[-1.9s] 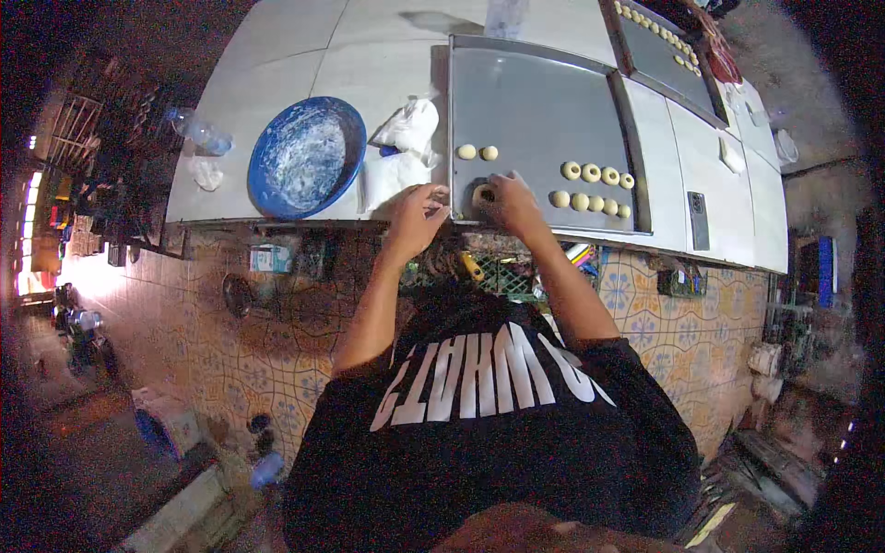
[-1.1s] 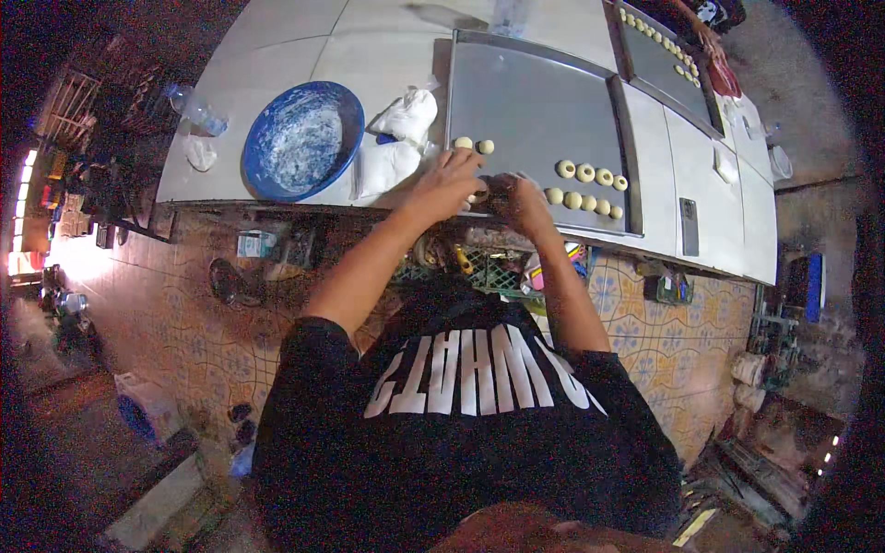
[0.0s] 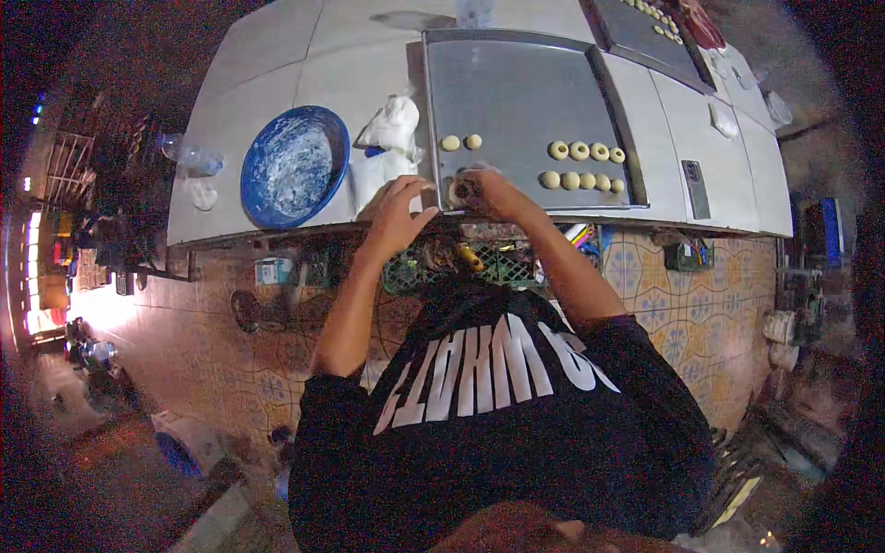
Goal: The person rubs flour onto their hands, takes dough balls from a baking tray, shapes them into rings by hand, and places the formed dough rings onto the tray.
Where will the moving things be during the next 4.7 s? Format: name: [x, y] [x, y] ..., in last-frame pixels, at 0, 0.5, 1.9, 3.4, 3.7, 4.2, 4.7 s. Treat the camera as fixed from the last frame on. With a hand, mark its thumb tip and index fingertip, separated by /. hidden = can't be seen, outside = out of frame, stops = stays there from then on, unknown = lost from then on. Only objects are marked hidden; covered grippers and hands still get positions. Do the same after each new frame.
left hand: [431, 212]/[430, 188] [432, 215]/[430, 193] [432, 214]/[429, 193] [553, 189]/[548, 161] [548, 189]/[550, 168] [537, 185]/[530, 170] [544, 191]/[541, 179]
right hand: [464, 207]/[457, 189] [474, 200]/[461, 181] [462, 199]/[453, 185] [603, 206]/[606, 188] [617, 211]/[616, 195] [607, 207]/[604, 194] [557, 208]/[553, 190]

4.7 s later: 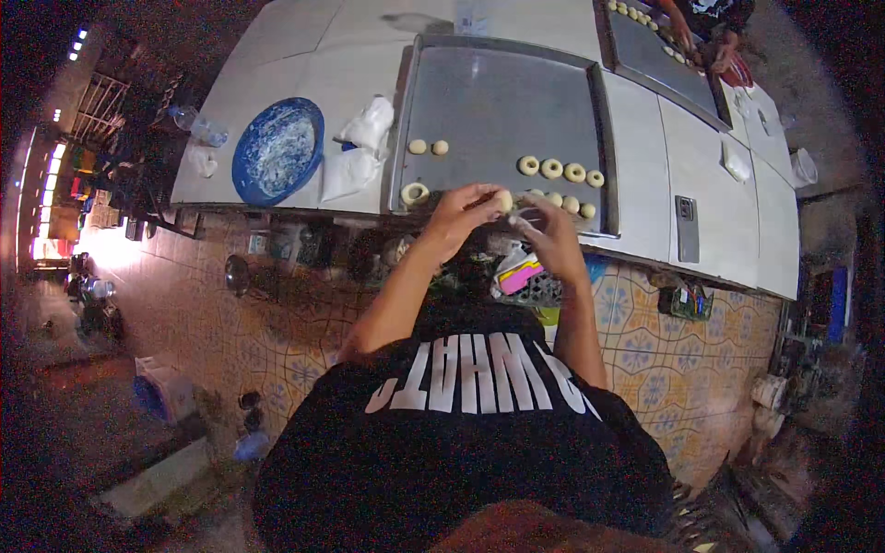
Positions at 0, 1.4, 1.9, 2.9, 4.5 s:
pale dough ball: [502, 202] [329, 209] hidden hidden hidden
left hand: [499, 205]/[502, 193] [285, 212]/[315, 108] [310, 217]/[340, 110] [347, 193]/[398, 127] [383, 149]/[430, 112]
right hand: [511, 223]/[514, 205] [319, 193]/[362, 115] [308, 232]/[358, 124] [386, 182]/[434, 116] [368, 171]/[410, 95]

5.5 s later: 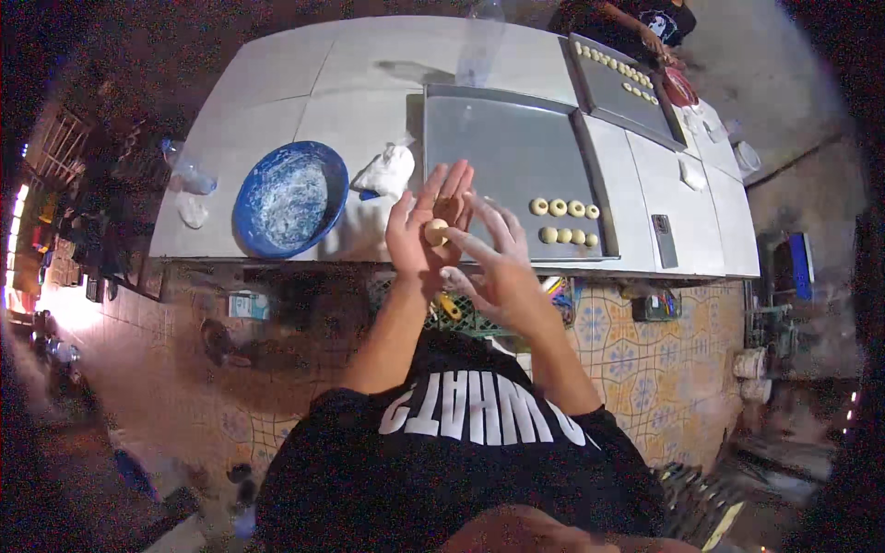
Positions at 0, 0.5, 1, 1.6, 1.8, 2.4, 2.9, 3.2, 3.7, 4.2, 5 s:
pale dough ball: [436, 232] [429, 244] [430, 250] [358, 259] [354, 262] [369, 266] [359, 251] [342, 246] [360, 244] [352, 251] [342, 272]
left hand: [403, 191]/[442, 164] [399, 202]/[446, 173] [390, 202]/[439, 164] [319, 222]/[365, 181] [320, 221]/[369, 181] [342, 222]/[390, 201] [318, 226]/[353, 208] [316, 216]/[358, 195] [335, 209]/[380, 191] [320, 221]/[367, 195] [306, 223]/[352, 188]
right hand: [448, 274]/[446, 234] [442, 284]/[442, 252] [434, 289]/[437, 261] [368, 293]/[369, 268] [366, 292]/[365, 268] [364, 283]/[376, 249] [351, 266]/[357, 243] [350, 273]/[348, 246] [367, 276]/[367, 251] [357, 282]/[354, 254] [338, 295]/[346, 270]

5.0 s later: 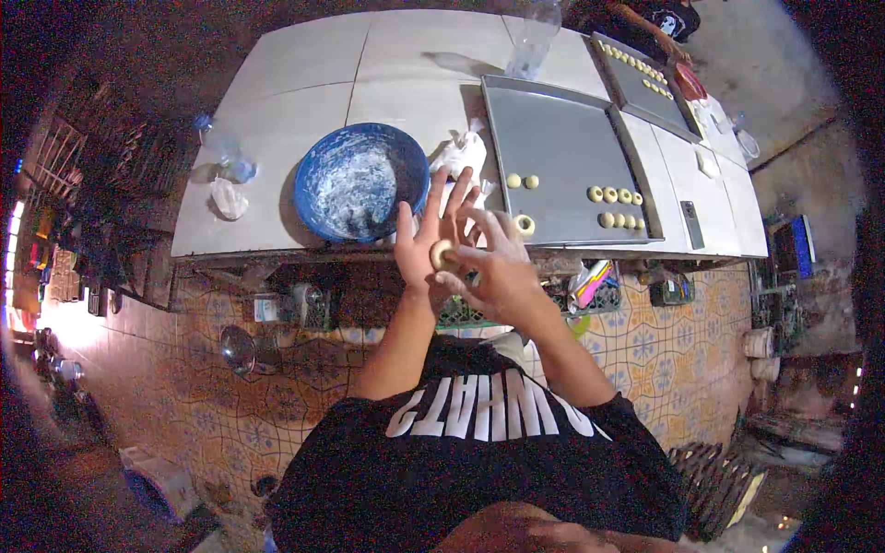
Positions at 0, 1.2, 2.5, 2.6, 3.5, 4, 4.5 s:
pale dough ball: [444, 254] [454, 243] [459, 240] [458, 243] [458, 248] [454, 245] [454, 255]
left hand: [400, 203]/[446, 169] [414, 199]/[463, 174] [417, 196]/[470, 176] [419, 197]/[470, 177] [416, 201]/[468, 181] stops

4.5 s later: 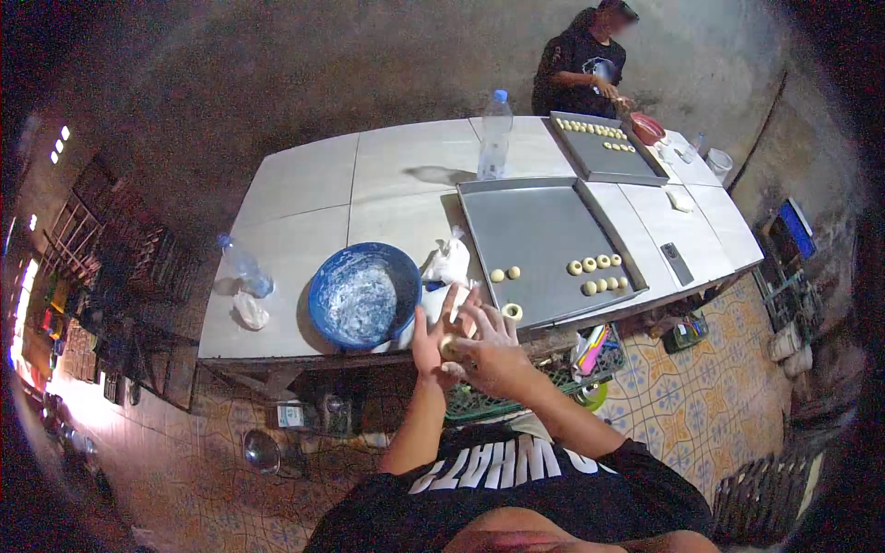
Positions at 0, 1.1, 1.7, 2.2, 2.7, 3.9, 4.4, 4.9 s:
pale dough ball: [451, 347] [451, 337] [444, 333] [450, 336] [453, 324] stops

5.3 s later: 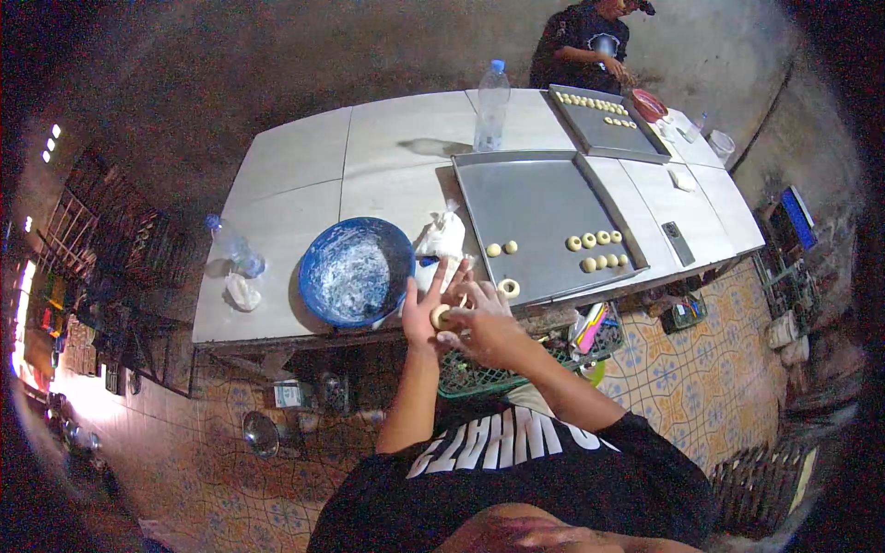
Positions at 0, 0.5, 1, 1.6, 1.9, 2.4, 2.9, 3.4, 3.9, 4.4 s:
pale dough ball: [441, 317] [446, 315] [449, 302] [461, 309] [443, 306] [433, 310] [432, 314] [434, 310] stops
left hand: [408, 276]/[447, 258] [409, 276]/[452, 258] [411, 276]/[453, 259] [433, 272]/[469, 265] [415, 274]/[447, 262] [405, 274]/[438, 263] [400, 275]/[437, 263] [403, 272]/[440, 258] [406, 270]/[442, 256] [409, 267]/[447, 259]
right hand: [445, 339]/[446, 310] [443, 341]/[447, 311] [457, 335]/[453, 304] [459, 314]/[463, 298] [448, 325]/[449, 304] [432, 332]/[438, 313] [427, 335]/[438, 320] [430, 335]/[442, 310] [429, 328]/[442, 305] [441, 322]/[445, 301]

